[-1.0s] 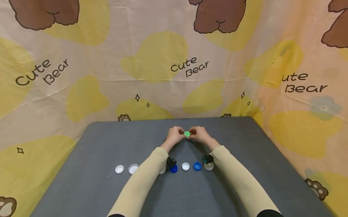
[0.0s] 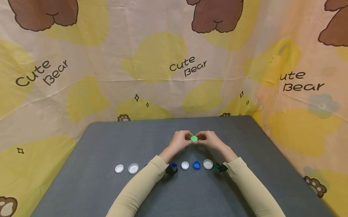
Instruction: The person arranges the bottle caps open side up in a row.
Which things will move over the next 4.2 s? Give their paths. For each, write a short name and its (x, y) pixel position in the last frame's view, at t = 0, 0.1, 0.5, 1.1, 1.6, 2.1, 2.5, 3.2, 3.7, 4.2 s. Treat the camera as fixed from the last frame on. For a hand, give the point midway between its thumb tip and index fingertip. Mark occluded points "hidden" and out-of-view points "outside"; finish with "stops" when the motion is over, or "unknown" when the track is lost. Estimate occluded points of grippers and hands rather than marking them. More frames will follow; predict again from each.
green bottle cap: (194, 139) (195, 140) (198, 143) (202, 146) (206, 149) (209, 151) (211, 154) (215, 156) (217, 158) (219, 159)
left hand: (193, 140) (194, 141) (196, 145) (200, 148) (204, 151) (207, 153) (209, 154) (213, 156) (215, 159) (217, 160)
right hand: (192, 141) (193, 142) (196, 145) (200, 148) (204, 149) (208, 153) (211, 155) (214, 157) (216, 161) (219, 162)

